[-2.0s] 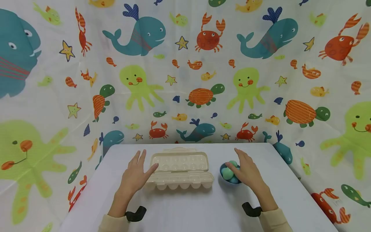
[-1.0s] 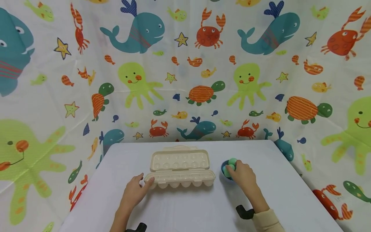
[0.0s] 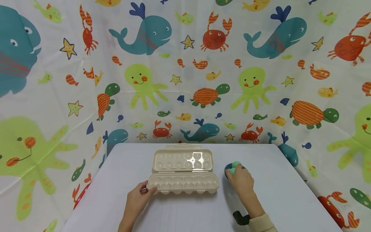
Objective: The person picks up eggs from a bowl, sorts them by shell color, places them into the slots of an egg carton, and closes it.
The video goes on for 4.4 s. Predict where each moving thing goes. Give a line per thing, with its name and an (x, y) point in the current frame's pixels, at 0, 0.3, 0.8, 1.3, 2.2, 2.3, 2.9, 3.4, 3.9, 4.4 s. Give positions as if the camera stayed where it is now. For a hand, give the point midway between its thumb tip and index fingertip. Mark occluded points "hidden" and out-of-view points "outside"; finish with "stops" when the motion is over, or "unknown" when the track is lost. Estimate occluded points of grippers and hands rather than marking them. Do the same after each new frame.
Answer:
green egg: (232, 171) (233, 171) (233, 170) (225, 165) (167, 173) (163, 175) (156, 178) stops
left hand: (148, 186) (148, 190) (148, 193) stops
right hand: (231, 172) (231, 172) (231, 172) (221, 164) (163, 175) (159, 177) (151, 181) (151, 182) (154, 178) (170, 167)

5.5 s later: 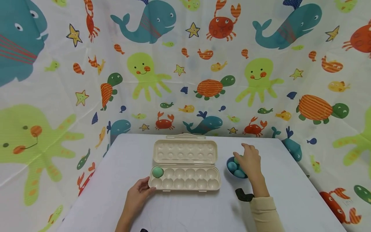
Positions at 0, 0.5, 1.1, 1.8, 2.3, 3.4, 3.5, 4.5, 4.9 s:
green egg: hidden (239, 159) (238, 159) (233, 150) (212, 149) (169, 170) stops
right hand: (236, 149) (236, 158) (236, 159) (230, 149) (209, 148) (164, 170) (164, 171) (164, 172) (167, 171)

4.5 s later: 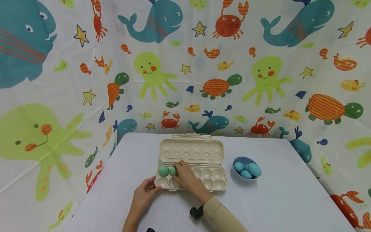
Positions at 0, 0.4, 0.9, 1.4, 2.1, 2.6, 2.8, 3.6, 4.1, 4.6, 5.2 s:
blue egg: (254, 169) (254, 169) (254, 169) (254, 169) (254, 169) (249, 167) (249, 167) (245, 161) (222, 157) (195, 161) (170, 173)
right hand: (169, 172) (173, 171) (190, 164) (219, 159) (246, 164) (248, 167) (248, 167) (242, 162) (218, 158) (189, 162) (165, 174)

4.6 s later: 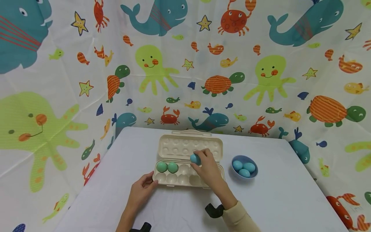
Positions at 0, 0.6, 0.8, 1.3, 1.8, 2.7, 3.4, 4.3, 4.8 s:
blue egg: (195, 159) (169, 170) (164, 173) (159, 176) stops
right hand: (189, 159) (164, 170) (159, 174) (155, 176) (155, 177) (167, 169) (193, 159) (237, 160) (235, 165)

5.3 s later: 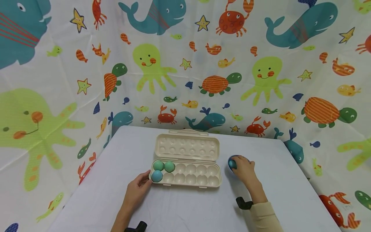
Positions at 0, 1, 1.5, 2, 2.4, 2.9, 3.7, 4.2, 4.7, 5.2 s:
blue egg: (232, 164) (232, 155) (213, 153) (188, 160) (177, 167) (170, 173) (168, 176) stops
right hand: (229, 165) (229, 155) (210, 154) (185, 160) (172, 168) (166, 174) (164, 177) (167, 175) (180, 168) (198, 161)

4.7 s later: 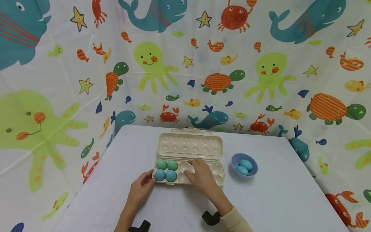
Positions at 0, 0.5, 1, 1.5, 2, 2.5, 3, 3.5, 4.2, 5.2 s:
blue egg: (246, 164) (246, 164) (246, 164) (246, 164) (244, 163) (242, 162) (240, 161) (240, 159) (235, 154) (192, 166)
right hand: (183, 168) (201, 160) (224, 155) (240, 159) (243, 162) (241, 162) (238, 162) (238, 159) (233, 152) (187, 165)

